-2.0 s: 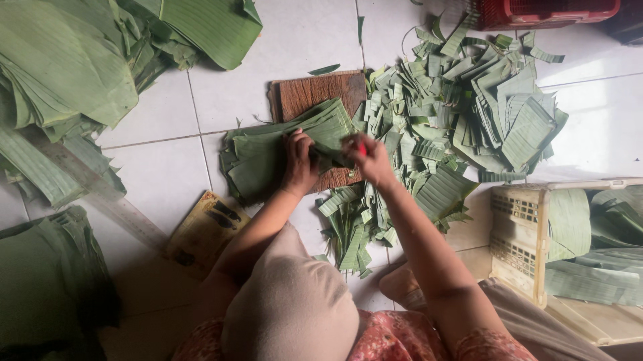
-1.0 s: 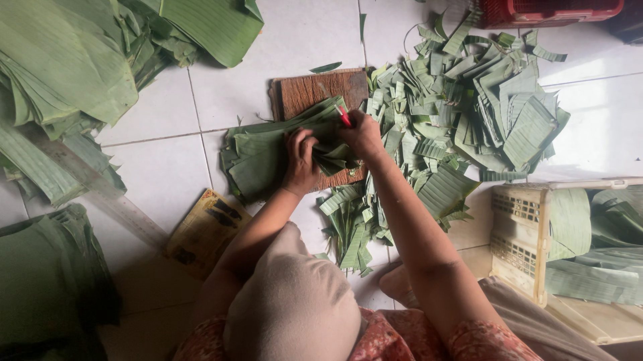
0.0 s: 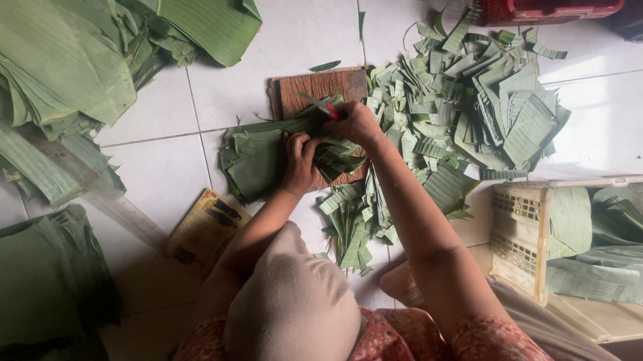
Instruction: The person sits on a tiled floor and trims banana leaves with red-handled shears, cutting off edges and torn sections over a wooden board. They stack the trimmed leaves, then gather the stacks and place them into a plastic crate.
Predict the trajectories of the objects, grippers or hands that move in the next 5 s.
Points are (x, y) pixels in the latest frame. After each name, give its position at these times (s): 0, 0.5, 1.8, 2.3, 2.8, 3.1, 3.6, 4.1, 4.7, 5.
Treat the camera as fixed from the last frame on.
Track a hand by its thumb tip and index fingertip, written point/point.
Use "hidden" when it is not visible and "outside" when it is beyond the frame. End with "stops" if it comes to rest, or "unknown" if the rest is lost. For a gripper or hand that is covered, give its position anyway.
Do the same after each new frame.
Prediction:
red-handled cutter: (331, 110) (336, 110) (326, 173) (354, 167) (342, 141) (343, 134) (340, 127) (361, 178) (340, 123) (363, 191)
left hand: (315, 161)/(318, 139) (313, 156)/(315, 134) (319, 124)/(314, 103) (329, 151)/(326, 120) (320, 150)/(323, 116) (331, 143)/(324, 109) stops
right hand: (326, 126)/(333, 115) (327, 124)/(328, 111) (320, 153)/(330, 155) (347, 168)/(351, 165) (338, 155)/(346, 147) (338, 146)/(348, 143) (333, 135)/(346, 133) (358, 188)/(367, 183) (335, 130)/(345, 127) (360, 199)/(368, 192)

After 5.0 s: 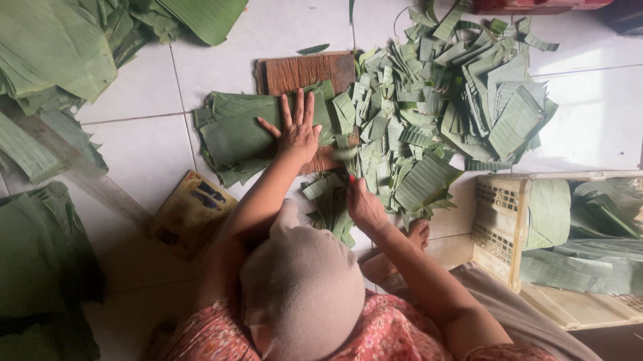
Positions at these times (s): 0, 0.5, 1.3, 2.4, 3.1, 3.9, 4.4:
red-handled cutter: (352, 178) (329, 104) (345, 144) (330, 122) (357, 122) (336, 133) (365, 126)
left hand: (320, 127)/(310, 93) (321, 128)/(311, 95) (317, 124)/(306, 90) (313, 127)/(301, 91) (305, 129)/(299, 95) stops
right hand: (348, 186)/(357, 179) (322, 108)/(333, 105) (338, 152)/(350, 144) (328, 131)/(338, 127) (350, 129)/(359, 129) (332, 140)/(344, 128) (363, 135)/(368, 127)

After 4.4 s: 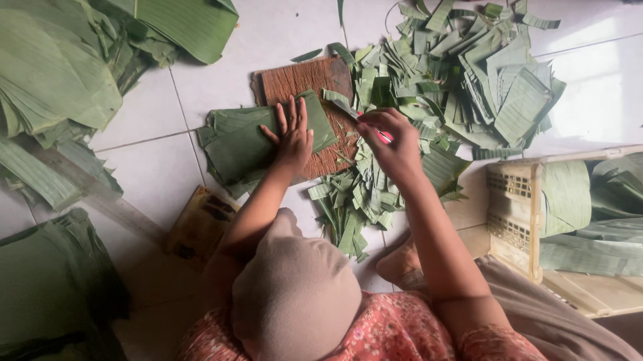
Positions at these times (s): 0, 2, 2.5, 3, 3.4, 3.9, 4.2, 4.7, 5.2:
left hand: (311, 132)/(301, 99) (306, 133)/(297, 102) (305, 136)/(299, 103) (304, 137)/(299, 104) (304, 137)/(299, 104) (302, 136)/(297, 103) (306, 136)/(301, 104) (298, 127)/(314, 102) (302, 124)/(320, 116)

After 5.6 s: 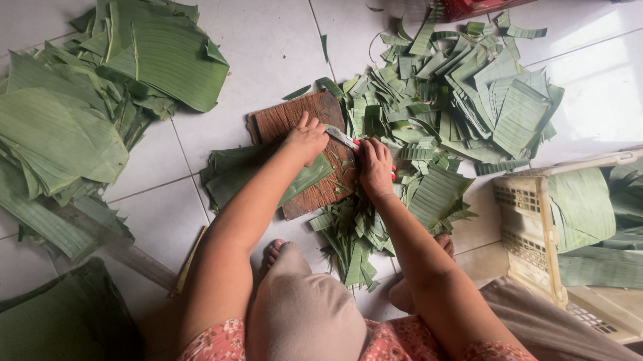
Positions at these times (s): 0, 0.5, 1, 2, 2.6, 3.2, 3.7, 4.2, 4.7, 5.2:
red-handled cutter: (359, 146) (359, 145) (359, 145) (423, 143) (327, 142) (327, 140) (331, 152) (348, 167) (323, 133) (365, 206)
stack of dark green banana leaves: (257, 174) (257, 174) (257, 174) (316, 146) (301, 155) (298, 151) (296, 151) (299, 150) (297, 152) (297, 155)
left hand: (303, 155)/(316, 144) (304, 153)/(318, 139) (304, 153)/(317, 144) (276, 168)/(272, 163) (279, 171)/(248, 154) (311, 169)/(312, 134) (313, 165)/(309, 133) (322, 163)/(310, 132) stops
right hand: (361, 156)/(362, 141) (360, 155)/(362, 140) (359, 155)/(362, 140) (407, 144)/(427, 140) (326, 154)/(335, 149) (324, 152)/(334, 148) (331, 167)/(339, 159) (350, 184)/(356, 176) (322, 145)/(330, 136) (363, 214)/(370, 206)

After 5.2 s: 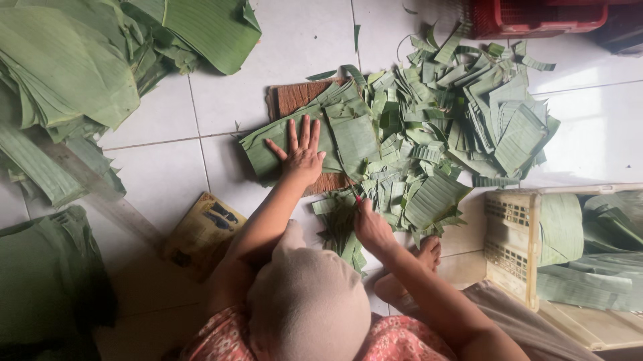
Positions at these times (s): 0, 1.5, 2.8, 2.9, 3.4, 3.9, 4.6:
red-handled cutter: (359, 201) hidden (393, 157) stops
stack of dark green banana leaves: (299, 140) (291, 151) outside outside outside outside outside
cream plastic crate: (568, 263) (568, 263) (568, 263) (568, 263) (577, 245) (537, 242) (531, 229)
left hand: (323, 154)/(316, 121) (286, 156)/(273, 133) (399, 172)/(405, 160) (417, 228)/(414, 216) (482, 271)/(468, 272) (436, 206)/(430, 192) (432, 194)/(417, 152)
right hand: (355, 208)/(363, 202) (364, 147)/(378, 139) outside outside outside outside (593, 302)/(612, 307)

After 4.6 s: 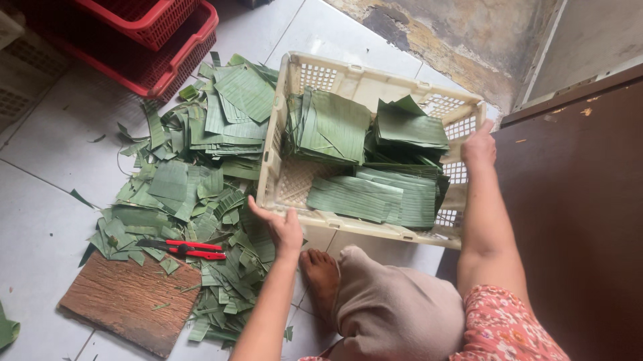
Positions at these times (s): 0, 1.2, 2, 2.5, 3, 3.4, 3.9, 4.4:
stack of dark green banana leaves: (410, 125) (410, 125) (410, 125) (410, 125) (429, 166) (411, 150) (423, 150) (423, 150)
stack of narrow banana leaf strips: (372, 198) (385, 210) (379, 202) (370, 196) (373, 202) (373, 202) (365, 201) (362, 202)
left hand: (288, 203)/(244, 191) (354, 218)/(341, 187) (335, 223)/(322, 177) (253, 258)/(240, 210) (166, 320)/(145, 274) (188, 327)/(172, 285) (186, 336)/(171, 292) (170, 333)/(156, 293)
right hand: (473, 134)/(487, 123) (379, 222)/(371, 174) (385, 231)/(392, 172) (389, 212)/(386, 203) (437, 171)/(434, 139) (422, 170)/(430, 132) (373, 200)/(381, 184) (374, 214)/(375, 196)

